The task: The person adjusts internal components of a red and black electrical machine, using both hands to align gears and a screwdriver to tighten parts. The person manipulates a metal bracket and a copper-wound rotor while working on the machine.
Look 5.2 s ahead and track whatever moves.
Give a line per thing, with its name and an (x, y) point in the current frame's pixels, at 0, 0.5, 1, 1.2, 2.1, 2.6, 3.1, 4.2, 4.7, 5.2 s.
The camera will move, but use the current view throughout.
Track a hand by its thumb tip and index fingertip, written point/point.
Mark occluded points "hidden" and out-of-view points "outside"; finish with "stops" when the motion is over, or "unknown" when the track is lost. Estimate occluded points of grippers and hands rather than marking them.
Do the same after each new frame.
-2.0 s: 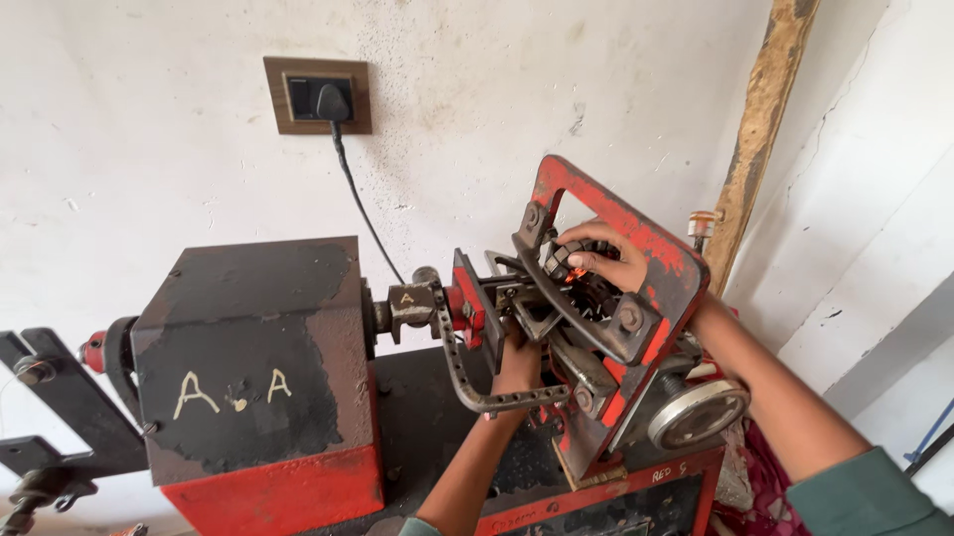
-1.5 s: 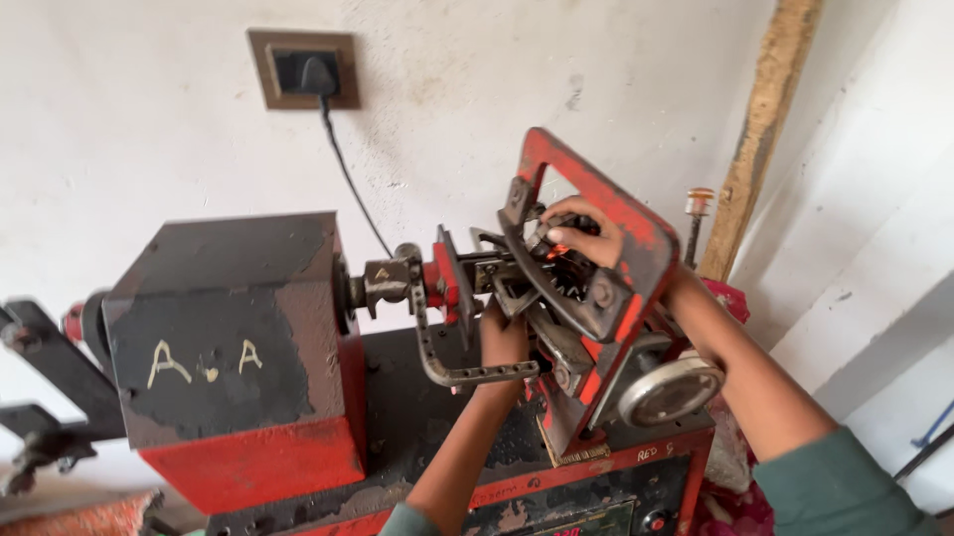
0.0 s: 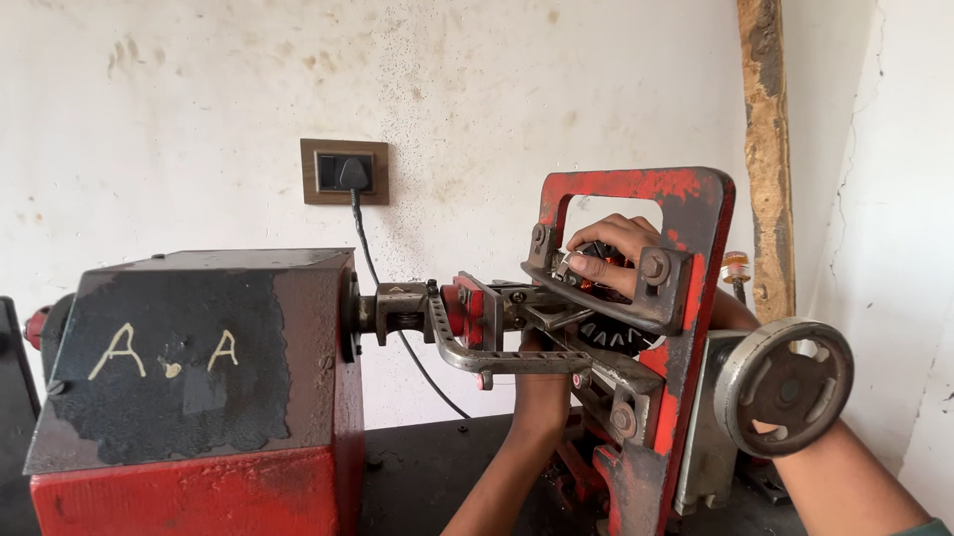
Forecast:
copper-wound slotted rotor: (608, 299) (618, 299) (604, 298) (606, 300) (629, 304) (628, 305) (621, 301) (612, 291) (622, 287) (645, 289)
left hand: (579, 346)/(582, 345) (578, 342)/(583, 333) (560, 336)/(574, 349) (565, 336)/(577, 341) (586, 360)/(593, 360) (590, 349)/(587, 330) (578, 354)/(591, 364) (565, 333)/(581, 331) (576, 331)/(573, 321) (594, 342)/(601, 342)
right hand: (572, 264)/(574, 254) (578, 267)/(581, 255) (572, 265)/(574, 252) (574, 267)/(573, 250) (602, 272)/(595, 253) (596, 275)/(593, 257) (591, 274)/(585, 254) (658, 299)/(639, 280) (637, 260)/(618, 249) (643, 239)/(622, 233)

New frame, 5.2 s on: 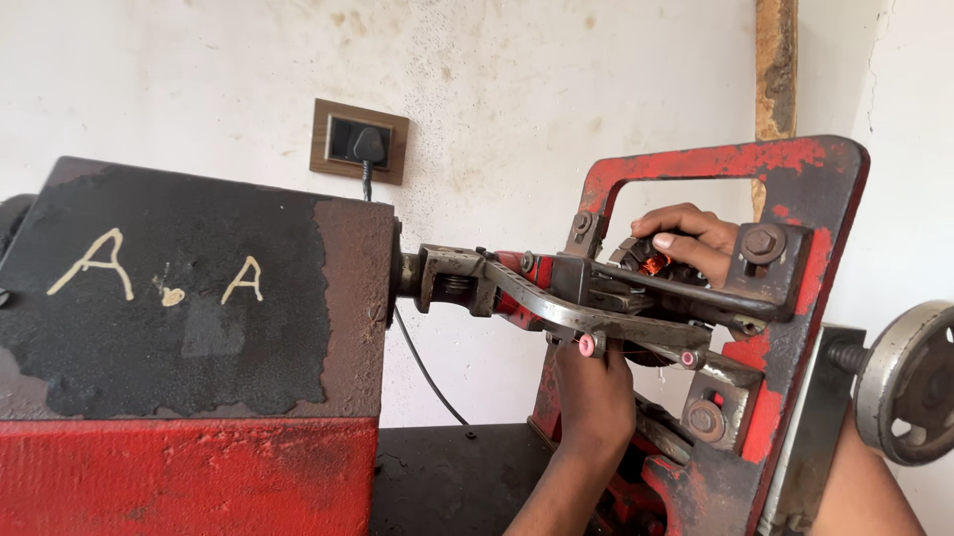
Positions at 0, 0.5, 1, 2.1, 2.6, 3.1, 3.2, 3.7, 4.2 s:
copper-wound slotted rotor: (660, 292) (656, 300) (649, 294) (642, 290) (645, 290) (648, 290) (648, 290) (644, 289) (626, 290)
left hand: (610, 339)/(615, 341) (607, 352)/(602, 342) (578, 348)/(587, 342) (584, 345)/(590, 339) (585, 346)/(589, 347) (583, 350)/(584, 337) (585, 347)/(586, 335) (585, 344)/(599, 347) (633, 485)/(644, 467)
right hand: (663, 241)/(640, 233) (659, 247)/(638, 240) (632, 251)/(618, 242) (656, 312)/(631, 295) (658, 331)/(648, 290) (661, 334)/(656, 305) (660, 325)/(641, 284) (648, 324)/(651, 311) (619, 299)/(620, 300)

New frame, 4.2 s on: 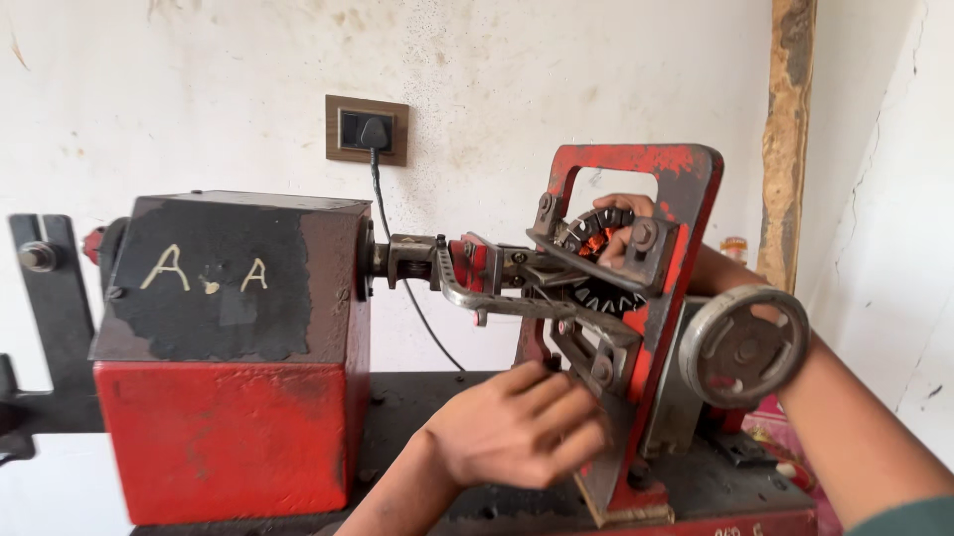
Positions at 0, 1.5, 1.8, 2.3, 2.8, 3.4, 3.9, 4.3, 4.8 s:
bent perforated metal winding arm with counterweight: (461, 296) (450, 137) (455, 144) (422, 208) (428, 288) (434, 374) (440, 343) (446, 339) (459, 261)
left hand: (570, 420)/(578, 408) (506, 174)/(473, 92) (475, 302)/(416, 275) (457, 281)/(414, 268) (481, 193)/(441, 211) (444, 210)/(413, 159) (471, 350)/(428, 337) (457, 358)/(437, 339) (523, 274)/(461, 252)
right hand: (598, 269)/(602, 269) (586, 265)/(591, 249) (587, 277)/(589, 264) (583, 266)/(584, 256) (584, 259)/(584, 249) (585, 257)/(591, 250) (610, 290)/(610, 279) (604, 275)/(599, 257) (597, 289)/(583, 269)

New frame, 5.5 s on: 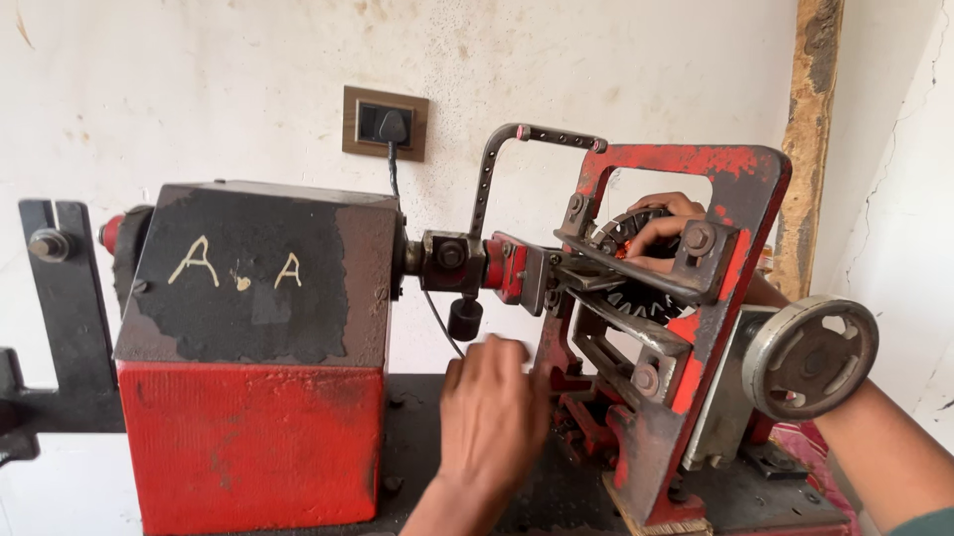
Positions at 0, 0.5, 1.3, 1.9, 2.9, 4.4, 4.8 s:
bent perforated metal winding arm with counterweight: (496, 141) (497, 144) (463, 210) stops
left hand: (533, 357)/(512, 347) (487, 323)/(460, 304) (549, 366)/(536, 348) (545, 370)/(537, 362) (536, 377)/(536, 370) (542, 390)/(545, 379) (544, 394)/(544, 378)
right hand: (629, 306)/(618, 270) (622, 293)/(612, 256) (643, 312)/(634, 270) (629, 355)/(619, 322) (620, 334)/(611, 299) (619, 318)/(609, 294) (627, 334)/(621, 297)

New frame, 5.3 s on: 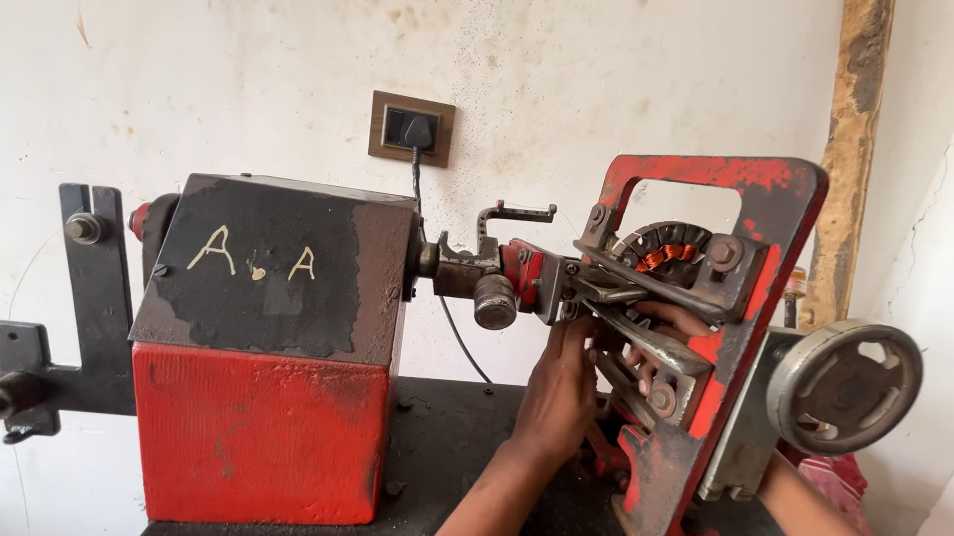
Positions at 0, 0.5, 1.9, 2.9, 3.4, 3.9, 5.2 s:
copper-wound slotted rotor: (663, 275) (662, 276) (670, 278) (675, 279) (682, 280) (684, 280) (690, 278)
left hand: (595, 359)/(598, 317) (612, 382)/(621, 311) (620, 395)/(629, 338) (635, 387)/(622, 313) (639, 389)/(631, 327) (646, 393)/(652, 320) (658, 387)/(636, 322)
right hand: (654, 351)/(635, 311) (648, 370)/(644, 305) (655, 370)/(641, 324) (660, 371)/(655, 318) (682, 388)/(672, 332) (681, 380)/(671, 327) (680, 381)/(676, 316)

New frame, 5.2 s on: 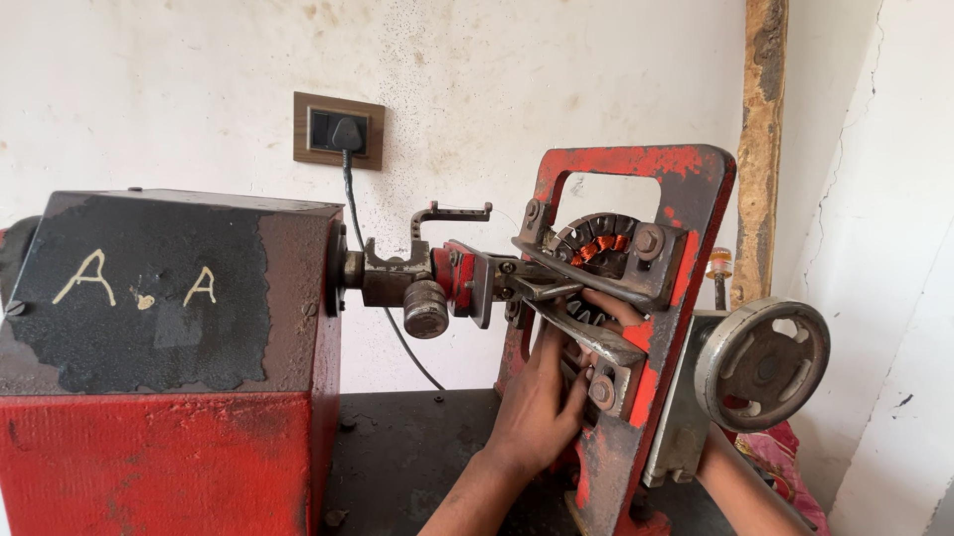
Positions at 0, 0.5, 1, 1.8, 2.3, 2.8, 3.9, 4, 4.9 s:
left hand: (583, 373)/(560, 313) (592, 380)/(592, 339) (602, 388)/(599, 329) (557, 391)/(550, 384) (302, 314)/(295, 277) outside outside outside (15, 261)/(17, 282)
right hand: (601, 365)/(595, 304) (604, 356)/(591, 318) (612, 347)/(591, 323) (590, 360)/(591, 299) (700, 349)/(716, 295) (393, 507)/(391, 433) outside/(18, 466) (16, 498)/(41, 451) (76, 260)/(98, 267)

